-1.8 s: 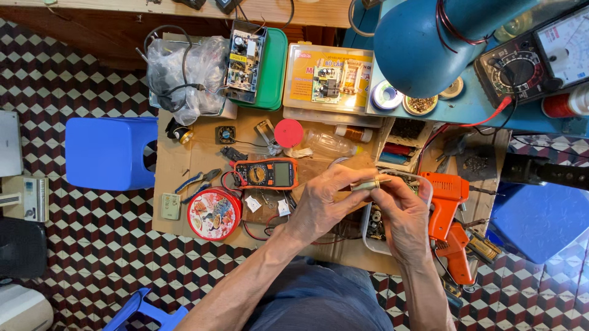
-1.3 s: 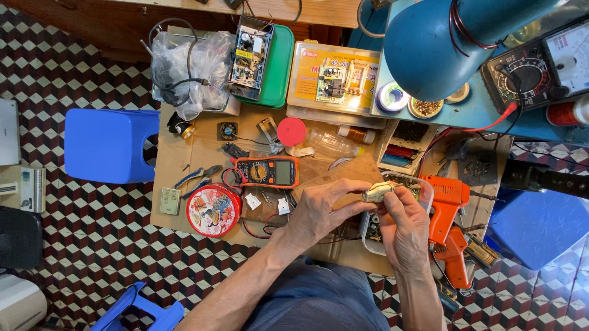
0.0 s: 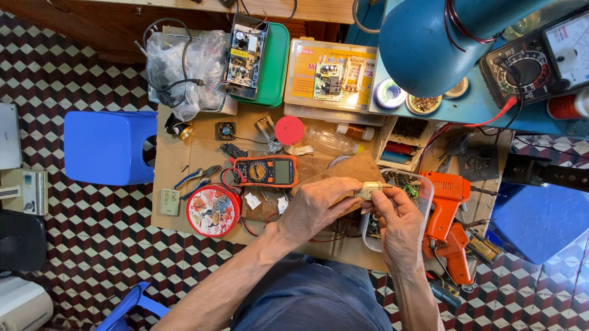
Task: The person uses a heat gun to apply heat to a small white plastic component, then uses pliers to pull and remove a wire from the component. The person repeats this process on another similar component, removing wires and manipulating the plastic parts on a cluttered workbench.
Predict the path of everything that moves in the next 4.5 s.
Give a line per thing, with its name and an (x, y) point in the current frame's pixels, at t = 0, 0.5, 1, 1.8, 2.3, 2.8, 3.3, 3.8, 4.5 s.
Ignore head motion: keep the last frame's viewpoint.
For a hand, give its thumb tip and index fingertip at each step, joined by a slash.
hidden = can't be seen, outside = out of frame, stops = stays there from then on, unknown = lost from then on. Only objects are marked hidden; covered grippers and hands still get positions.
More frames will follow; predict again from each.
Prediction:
cream plastic plug body: (370, 190) (372, 193) (365, 201) (352, 198) (348, 197) (346, 198) (348, 195) (335, 190) (346, 196)
left hand: (356, 202)/(359, 183) (364, 205)/(364, 192) (356, 211)/(358, 197) (343, 203)/(347, 187) (342, 203)/(344, 189) (338, 203)/(342, 191) (341, 206)/(337, 190) (334, 198)/(337, 182) (343, 205)/(343, 187)
right hand: (379, 195)/(374, 189) (382, 202)/(381, 187) (373, 211)/(376, 194) (354, 207)/(362, 190) (349, 208)/(356, 191) (347, 208)/(354, 192) (338, 207)/(351, 186) (353, 198)/(350, 185) (353, 201)/(351, 187)

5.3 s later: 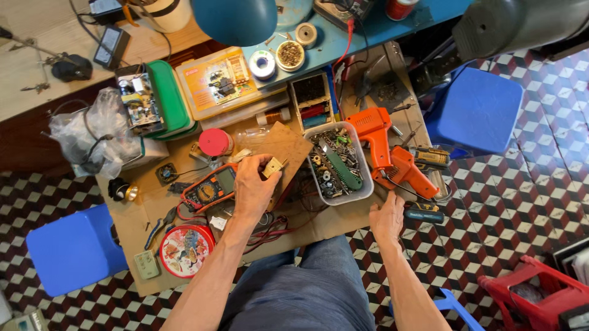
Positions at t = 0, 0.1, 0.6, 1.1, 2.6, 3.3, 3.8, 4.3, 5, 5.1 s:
cream plastic plug body: (272, 167) (274, 166) (274, 168) (274, 167) (277, 167) (279, 148) (274, 131) (273, 122) (269, 127) (269, 127)
green utility knife: (340, 166) (340, 166) (336, 161) (290, 165) (301, 150) hidden hidden hidden hidden hidden
left hand: (279, 173)/(269, 158) (280, 173)/(268, 157) (277, 170)/(269, 160) (279, 171)/(270, 161) (280, 172)/(272, 161) (273, 159)/(280, 150) (277, 143)/(263, 128) (264, 129)/(261, 116) (264, 134)/(260, 123) (264, 134)/(261, 124)
right hand: (376, 205)/(392, 191) (375, 202)/(393, 189) (337, 175)/(347, 164) (282, 170)/(290, 158) (289, 156)/(298, 148) (293, 152)/(291, 146) (273, 137)/(274, 126) (274, 134)/(272, 112) (277, 138)/(268, 117) (276, 137)/(268, 117)

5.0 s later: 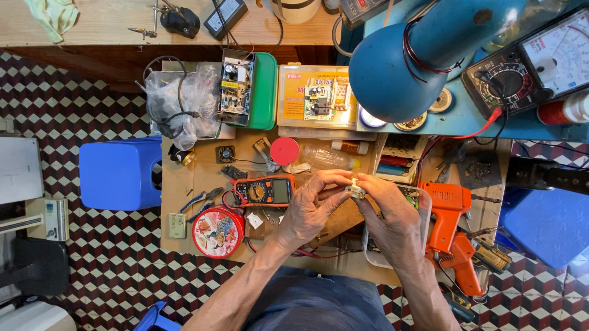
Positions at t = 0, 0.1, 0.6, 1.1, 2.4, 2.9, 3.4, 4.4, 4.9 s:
cream plastic plug body: (355, 190) (355, 190) (355, 192) (352, 188) (346, 172) (348, 179) (357, 196) (357, 203) (355, 204)
cream plastic plug half shell: hidden hidden hidden hidden hidden hidden (344, 193) (343, 208) (338, 205)
left hand: (347, 197)/(347, 183) (347, 197)/(347, 184) (346, 197)/(346, 184) (344, 195)/(342, 181) (350, 180)/(340, 172) (352, 191)/(344, 169) (342, 205)/(347, 185) (338, 197)/(344, 194) (337, 193)/(343, 188)
right hand: (357, 201)/(359, 180) (356, 200)/(359, 180) (356, 201)/(359, 181) (355, 199)/(357, 181) (351, 184)/(355, 160) (354, 195)/(356, 170) (359, 210)/(356, 192) (367, 202)/(364, 189) (365, 204)/(364, 188)

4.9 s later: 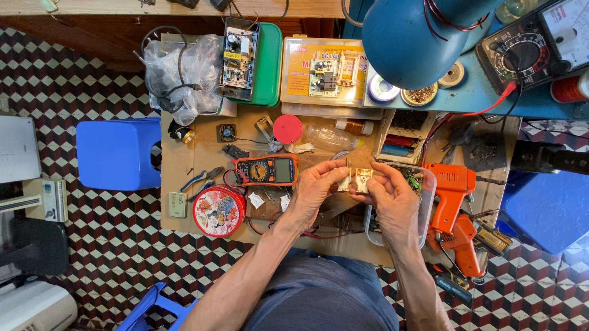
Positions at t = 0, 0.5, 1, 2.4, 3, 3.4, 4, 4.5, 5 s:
cream plastic plug body: (363, 180) (362, 180) (364, 180) (368, 186) (368, 186) (357, 198) (331, 194) (364, 168) (367, 154)
green utility knife: hidden hidden hidden hidden hidden (407, 209) (399, 200) (404, 191) (398, 179)
left hand: (344, 169)/(349, 165) (344, 175)/(348, 165) (341, 172)/(345, 169) (355, 179)/(361, 172) (354, 179)/(362, 174) (348, 190)/(355, 185) (323, 190)/(330, 184) (362, 160)/(362, 148) (371, 150)/(363, 141)
right hand: (373, 180)/(372, 164) (370, 180)/(369, 164) (371, 181)/(371, 167) (372, 188)/(375, 175) (368, 191)/(375, 176) (358, 203)/(365, 187) (403, 216)/(412, 206) (402, 206)/(409, 190) (396, 190)/(393, 167)

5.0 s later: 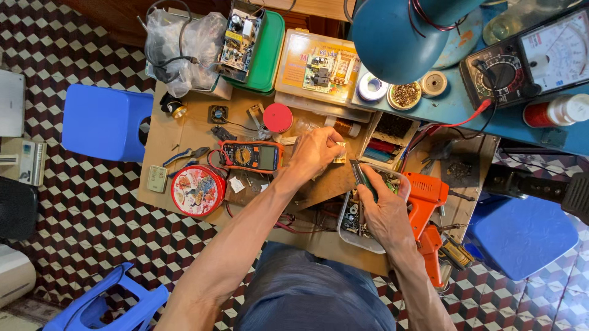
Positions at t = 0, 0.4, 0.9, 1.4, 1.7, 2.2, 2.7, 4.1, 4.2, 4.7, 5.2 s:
green utility knife: (363, 179) (355, 173) (352, 175) (354, 175) (354, 172) stops
left hand: (343, 148)/(338, 140) (343, 147)/(341, 141) (344, 158)/(346, 137) (337, 163)/(344, 141) (337, 161)/(346, 140) (338, 161)/(346, 139) (337, 160)/(344, 145) (337, 162)/(348, 144) (339, 161)/(348, 143) stops
right hand: (359, 188)/(361, 167) (355, 182)/(354, 164) (350, 182)/(352, 165) (352, 180)/(352, 160) (353, 181)/(353, 161) (353, 180)/(347, 159) (355, 179)/(350, 161) stops

